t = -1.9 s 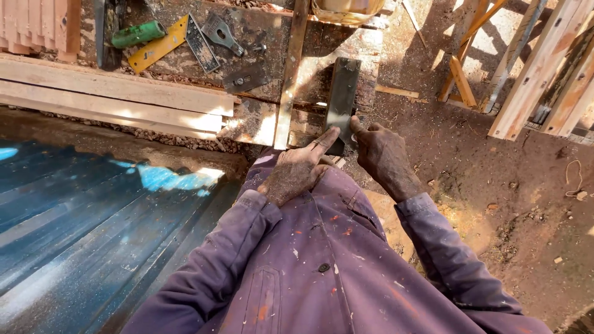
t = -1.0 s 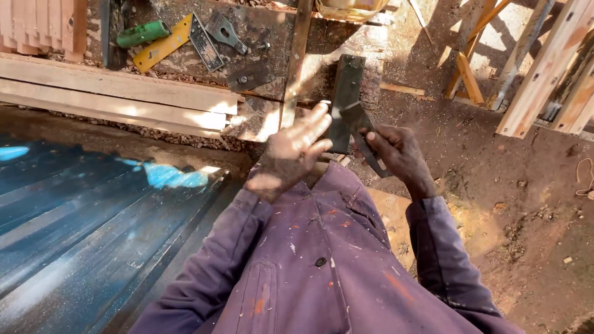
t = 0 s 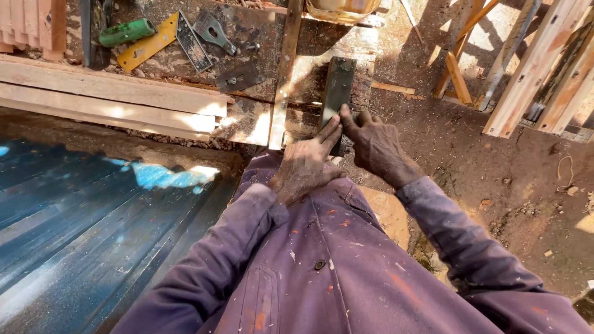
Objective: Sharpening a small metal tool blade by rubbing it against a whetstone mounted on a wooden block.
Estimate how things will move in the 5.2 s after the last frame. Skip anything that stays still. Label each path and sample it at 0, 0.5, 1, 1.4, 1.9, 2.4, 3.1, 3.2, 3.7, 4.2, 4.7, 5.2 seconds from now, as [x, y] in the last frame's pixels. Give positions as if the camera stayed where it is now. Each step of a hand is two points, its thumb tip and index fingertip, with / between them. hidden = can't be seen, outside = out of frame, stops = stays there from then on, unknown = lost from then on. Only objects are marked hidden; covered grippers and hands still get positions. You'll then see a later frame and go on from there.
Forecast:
slotted metal plane blade: [330, 130] [372, 118] [329, 117] [333, 95] [356, 131] [350, 121] [339, 94] [350, 75] [341, 106] [343, 94] [373, 99] [361, 129]
left hand: [343, 172]/[341, 126] [297, 122]/[293, 100] [327, 157]/[332, 123] [347, 126]/[354, 83] [311, 127]/[315, 107] [325, 146]/[336, 114] [352, 128]/[356, 84] [362, 109]/[367, 70] [329, 142]/[336, 113] [331, 137]/[350, 100] [315, 95]/[319, 73] [336, 137]/[344, 114]
right hand: [357, 143]/[344, 107] [370, 115]/[359, 109] [345, 122]/[340, 102] [363, 95]/[355, 74] [346, 125]/[345, 140] [346, 129]/[358, 98] [368, 105]/[352, 76] [371, 110]/[366, 53] [358, 119]/[347, 97] [367, 106]/[360, 83] [371, 114]/[361, 111] [357, 117]/[360, 128]

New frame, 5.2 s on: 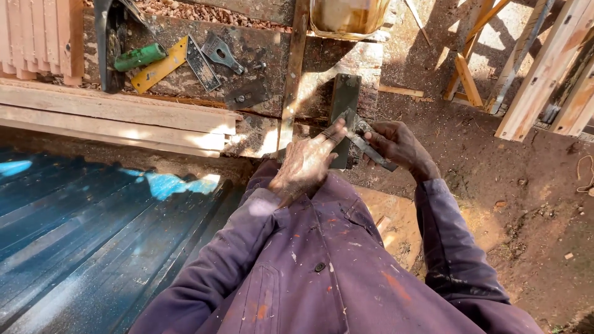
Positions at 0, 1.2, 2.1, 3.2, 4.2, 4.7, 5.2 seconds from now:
slotted metal plane blade: [368, 147] [381, 114] [379, 92] [335, 128] [346, 130] [346, 119] [377, 126]
left hand: [343, 155]/[351, 132] [325, 113]/[325, 95] [345, 110]/[346, 74] [334, 157]/[344, 129] [331, 148]/[333, 128] [333, 152]/[347, 124] [307, 120]/[307, 106]
right hand: [364, 135]/[367, 146] [382, 126]/[377, 94] [394, 99]/[392, 74] [359, 148]/[346, 111] [356, 138]/[350, 118] [365, 125]/[357, 106] [368, 140]/[365, 116]

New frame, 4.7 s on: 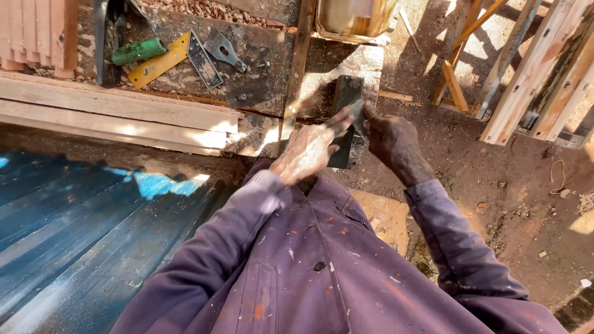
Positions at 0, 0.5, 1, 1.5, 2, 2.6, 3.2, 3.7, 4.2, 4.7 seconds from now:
slotted metal plane blade: [351, 115] [386, 121] [366, 143] [339, 128] [395, 117] [340, 124] [402, 180] [402, 253] [405, 246] [417, 318]
left hand: [339, 148]/[352, 120] [316, 115]/[315, 101] [332, 154]/[346, 127] [344, 156]/[349, 125] [351, 105]/[342, 67] [332, 158]/[342, 130] [373, 137]/[369, 108] [412, 257]/[413, 248] [431, 276]/[422, 228] [438, 313]/[425, 248]
right hand: [369, 121]/[362, 102] [377, 136]/[374, 112] [364, 138]/[370, 134] [362, 146]/[348, 105] [387, 128]/[397, 84] [361, 134]/[351, 114] [408, 174]/[379, 157] [410, 231]/[380, 230] [401, 251]/[379, 252] [402, 326]/[456, 279]

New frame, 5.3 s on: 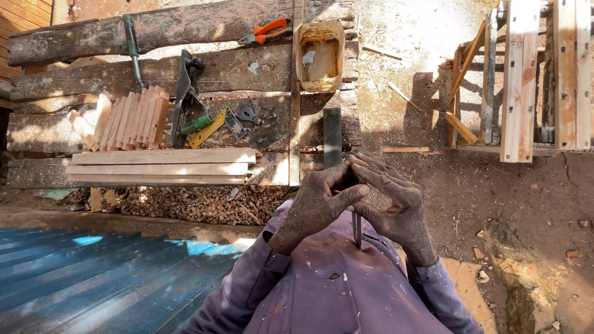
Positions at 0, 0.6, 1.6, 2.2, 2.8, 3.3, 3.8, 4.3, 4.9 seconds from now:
slotted metal plane blade: [356, 208] [355, 209] [362, 214] [366, 216] [364, 217] [364, 198] [363, 197] [356, 205] [352, 186]
left hand: [367, 185]/[365, 166] [369, 184]/[366, 167] [376, 187]/[379, 177] [380, 191]/[383, 178] [381, 193]/[384, 179] [364, 177]/[350, 158] [349, 179]/[349, 173] [349, 183]/[350, 182] [348, 172]/[333, 168]
right hand: [343, 210]/[352, 166] [361, 204]/[347, 181] [356, 207]/[360, 163] [361, 210]/[363, 164] [359, 210]/[364, 165] [353, 190]/[346, 180] [355, 196]/[351, 208] [351, 207]/[349, 220] [352, 186]/[343, 192]

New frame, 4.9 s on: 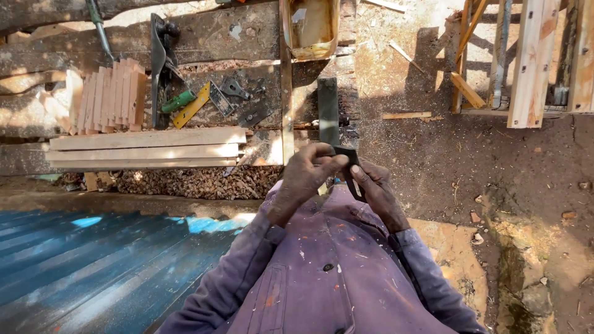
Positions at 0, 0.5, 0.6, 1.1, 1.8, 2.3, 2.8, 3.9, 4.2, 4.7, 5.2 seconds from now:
slotted metal plane blade: [351, 171] [332, 173] [333, 173] [331, 175] [328, 183] [327, 179] [328, 179] [314, 168] [309, 172] [302, 175] [297, 170]
left hand: [346, 158]/[329, 150] [340, 175]/[335, 145] [342, 183]/[339, 149] [333, 186]/[339, 154] [332, 195]/[338, 164] [333, 185]/[331, 156] [333, 188]/[335, 163] [327, 164]/[311, 170] [320, 168]/[308, 160] [310, 168]/[301, 156] [308, 169]/[288, 154]
right hand: [350, 171]/[341, 177] [324, 182]/[325, 177] [322, 181]/[323, 173] [318, 188]/[324, 171] [325, 169]/[332, 182] [334, 178]/[345, 189] [342, 179]/[350, 189] [310, 173]/[321, 187] [308, 180]/[317, 190] [306, 193]/[314, 199] [307, 181]/[307, 190]

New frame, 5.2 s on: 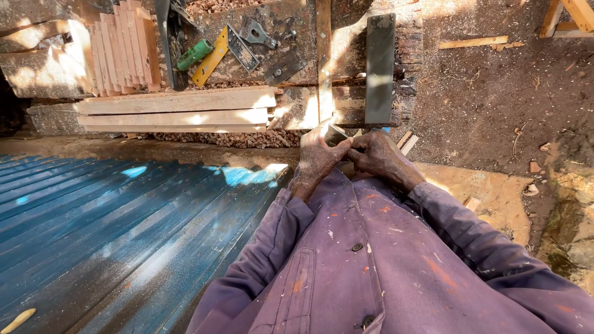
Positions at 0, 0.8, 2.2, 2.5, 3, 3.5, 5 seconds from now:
slotted metal plane blade: [340, 138] [330, 136] [321, 140] [319, 140] [320, 137] [320, 137] [327, 134]
left hand: [353, 138]/[328, 117] [345, 131]/[334, 128] [329, 141]/[326, 137] [327, 140]/[324, 135] [327, 137]/[321, 133] [338, 139]/[326, 129] [342, 139]/[339, 118]
right hand: [352, 153]/[352, 163] [335, 138]/[336, 148] [328, 141]/[331, 152] [325, 140]/[326, 148] [321, 138]/[334, 155] [324, 144]/[335, 161] [324, 146]/[324, 156]

